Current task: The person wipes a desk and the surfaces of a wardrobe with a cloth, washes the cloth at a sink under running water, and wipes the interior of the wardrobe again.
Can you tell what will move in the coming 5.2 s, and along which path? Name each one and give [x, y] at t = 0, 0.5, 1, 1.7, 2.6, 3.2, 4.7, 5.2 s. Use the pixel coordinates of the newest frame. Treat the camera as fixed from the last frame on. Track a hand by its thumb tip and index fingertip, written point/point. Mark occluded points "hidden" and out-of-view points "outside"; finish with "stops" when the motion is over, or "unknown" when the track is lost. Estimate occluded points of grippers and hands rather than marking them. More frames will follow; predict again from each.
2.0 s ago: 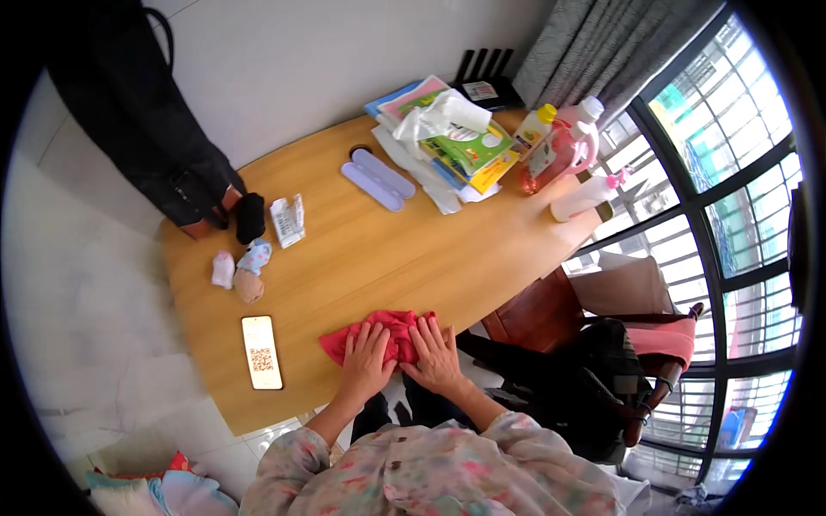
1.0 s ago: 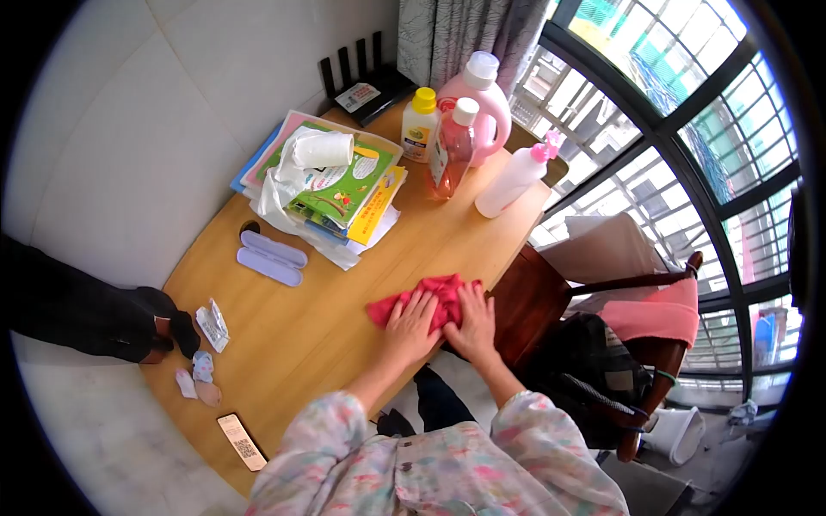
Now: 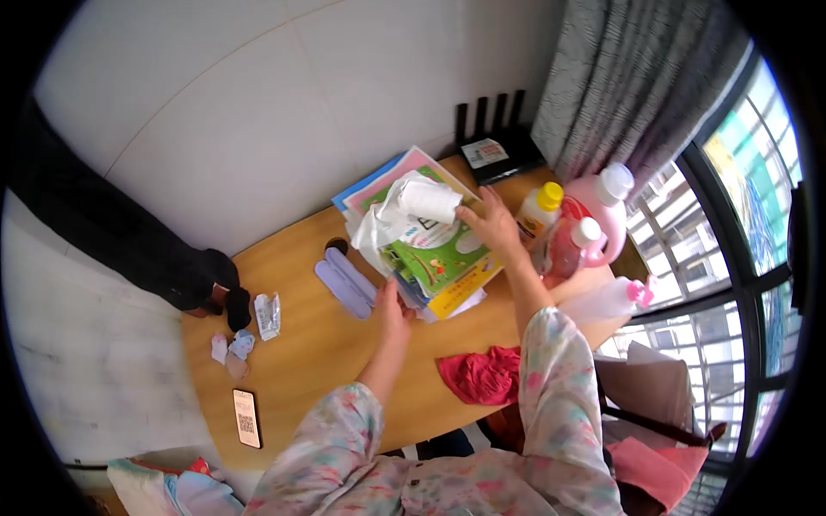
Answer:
red cloth: [483, 375] [483, 375] [483, 375] [478, 363] [417, 185] [469, 345] [532, 349] [505, 316]
stack of books with a tissue roll: [421, 235] [411, 240] [354, 272] [313, 276] [323, 277] stops
white bottle with yellow cap: [538, 214] [538, 214] [538, 214] [538, 214] [538, 214] [538, 214] [538, 214] [456, 179]
lavender glasses case: [346, 283] [346, 283] [291, 289] [258, 305] hidden hidden hidden hidden
left hand: [388, 278]/[400, 280] [363, 253]/[386, 248] [302, 292]/[327, 286] [373, 307]/[368, 290] [410, 291]/[406, 276] [389, 315]/[386, 294] [501, 247]/[452, 225] [474, 188]/[446, 184]
right hand: [461, 212]/[485, 187] [442, 226]/[460, 215] [373, 269]/[419, 246] [475, 386]/[480, 360] [399, 196]/[403, 176] [457, 370]/[472, 342] [529, 370]/[549, 349] [497, 325]/[512, 298]

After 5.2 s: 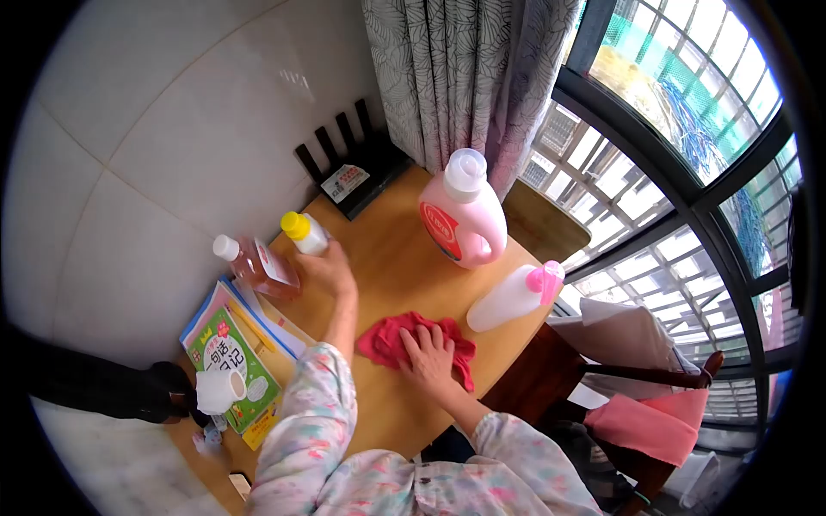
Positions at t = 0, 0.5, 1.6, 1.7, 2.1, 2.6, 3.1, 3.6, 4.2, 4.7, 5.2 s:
red cloth: [413, 344] [377, 240] [418, 362] [418, 362] [418, 362] [414, 359] [420, 254] [434, 218] [453, 359] [353, 447] [378, 379]
white bottle with yellow cap: [307, 236] [275, 216] stops
large pink detergent jug: [462, 215] [462, 215] [399, 251] [367, 268] [285, 290] stops
white bottle with pink pump: [512, 297] [512, 297] [454, 299] [436, 302] [356, 267] [317, 265] stops
left hand: [329, 237]/[302, 243] [335, 249]/[306, 245] [408, 295]/[397, 291] [382, 312]/[372, 309] [310, 325]/[305, 326] [333, 349]/[315, 346] [403, 256]/[396, 239] [430, 226]/[425, 211] [435, 397]/[435, 377] [319, 477]/[316, 466] [375, 436]/[365, 415]
right hand: [404, 359]/[406, 330] [361, 241]/[367, 218] [468, 320]/[484, 270] [447, 316]/[469, 275] [352, 291]/[385, 262] [397, 383]/[395, 355] [408, 260]/[405, 237] [435, 231]/[437, 206] [438, 400]/[451, 374] [332, 478]/[339, 451] [379, 439]/[376, 423]

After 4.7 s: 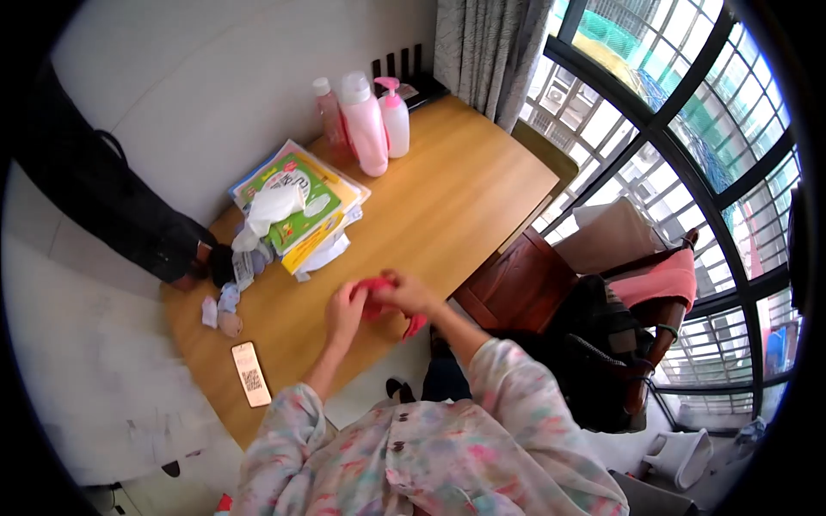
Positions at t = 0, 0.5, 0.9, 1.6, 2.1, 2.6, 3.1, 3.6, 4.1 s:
red cloth: [385, 299] [412, 239] [492, 189] [495, 218] [347, 347] [280, 298] [291, 315] [243, 434] [202, 346]
smartphone with lit screen: [252, 374] [252, 374] [252, 374] [252, 374] [252, 374] [252, 374] [252, 374] [252, 374] [266, 344]
left hand: [364, 287]/[360, 281] [415, 265]/[412, 235] [493, 196]/[501, 173] [492, 225]/[501, 208] [338, 383]/[334, 362] [272, 331]/[264, 311] [275, 347]/[272, 336] [238, 430]/[218, 433] [195, 350]/[174, 346]
right hand: [376, 291]/[381, 274] [418, 271]/[419, 246] [499, 194]/[503, 179] [498, 221]/[510, 213] [343, 367]/[340, 353] [280, 317]/[274, 306] [289, 339]/[283, 327] [236, 426]/[227, 415] [276, 380]/[267, 377]

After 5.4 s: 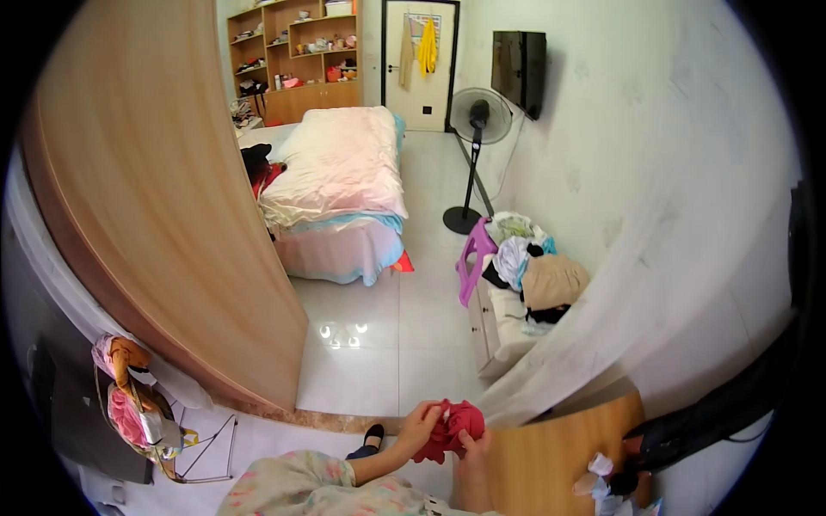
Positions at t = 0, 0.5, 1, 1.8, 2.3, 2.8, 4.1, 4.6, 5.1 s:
red cloth: [452, 428] [395, 318] [402, 256] [397, 195] [406, 176] [439, 151] [423, 110] [429, 113] [447, 132]
left hand: [437, 407]/[442, 406] [375, 314]/[382, 319] [393, 254]/[396, 259] [397, 188]/[398, 191] [390, 164]/[395, 167] [434, 152]/[433, 154] [422, 108]/[423, 111] [431, 110]/[433, 113] [443, 130]/[444, 132]
right hand: [462, 430]/[473, 421] [389, 317]/[406, 306] [414, 245]/[420, 249] [414, 190]/[414, 194] [420, 181]/[420, 180] [444, 150]/[443, 148] [423, 111]/[424, 110] [430, 124]/[432, 127] [437, 133]/[452, 129]

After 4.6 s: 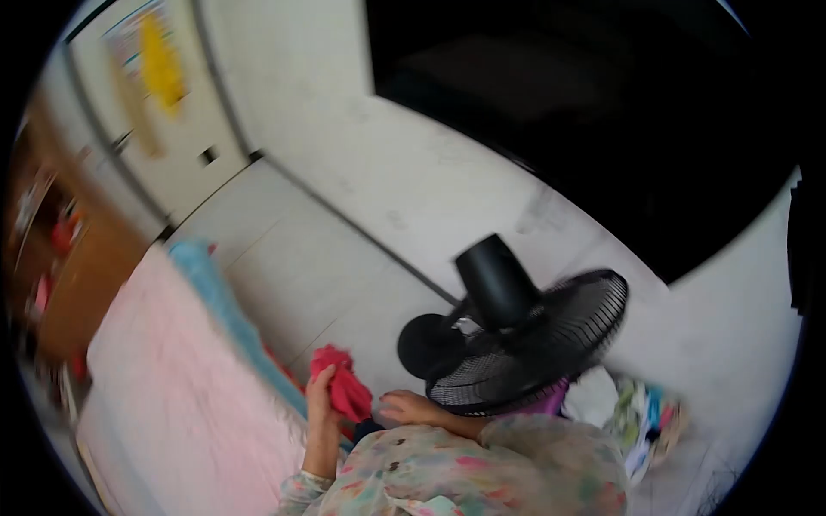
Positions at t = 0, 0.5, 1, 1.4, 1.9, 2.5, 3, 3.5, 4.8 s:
red cloth: [341, 383] [403, 358] [416, 383] [395, 411] [373, 415] [333, 377] [330, 467] outside outside
black pedestal fan: [523, 335] [523, 335] [523, 335] [534, 344] [516, 347] [460, 326] [437, 305] [437, 305] hidden
left hand: [332, 367]/[337, 361] [394, 368]/[394, 362] [441, 314]/[449, 303] [479, 320]/[486, 298] [471, 313]/[474, 310] [478, 299]/[487, 295] [413, 275]/[412, 277] [367, 307]/[379, 306] [554, 461]/[554, 451]
right hand: [381, 416]/[379, 401] [379, 377]/[406, 343] [404, 392]/[428, 387] [383, 412]/[404, 423] [360, 408]/[371, 429] [325, 373]/[330, 396] [298, 481]/[327, 485] outside unknown

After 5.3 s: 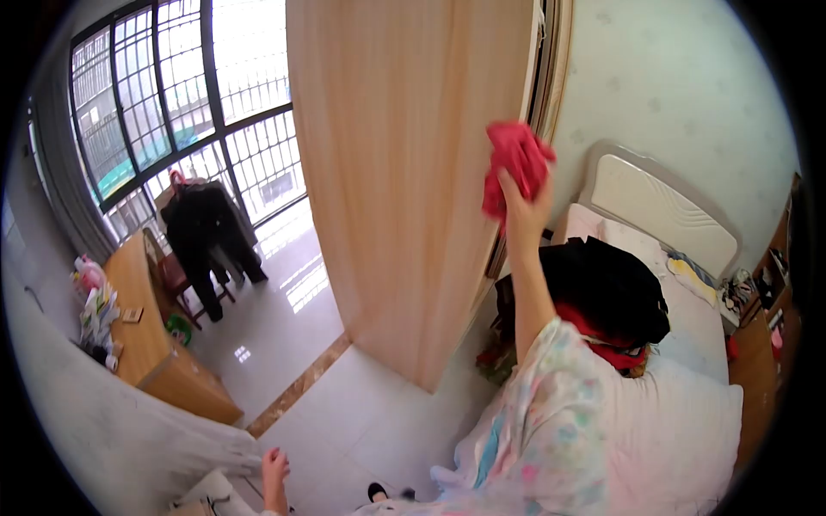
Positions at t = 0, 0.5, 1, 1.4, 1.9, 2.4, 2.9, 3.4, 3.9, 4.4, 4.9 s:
red cloth: [515, 165] [469, 266] [497, 69] outside [341, 183] [399, 121] [346, 240] [393, 236] [340, 256] [387, 272] [499, 191]
left hand: [283, 455]/[277, 448] [456, 300]/[448, 271] [513, 111]/[494, 64] outside [330, 193]/[319, 189] [417, 146]/[409, 119] [337, 247]/[334, 243] [396, 247]/[382, 232] [331, 264]/[330, 261] [392, 280]/[379, 277] [467, 225]/[447, 190]
right hand: [503, 171]/[528, 152] [466, 279]/[469, 268] [490, 80]/[491, 61] [402, 19]/outside [333, 203]/[324, 193] [394, 129]/[396, 102] [338, 250]/[332, 241] [395, 246]/[390, 232] [328, 261]/[326, 253] [371, 273]/[368, 262] [504, 202]/[514, 181]

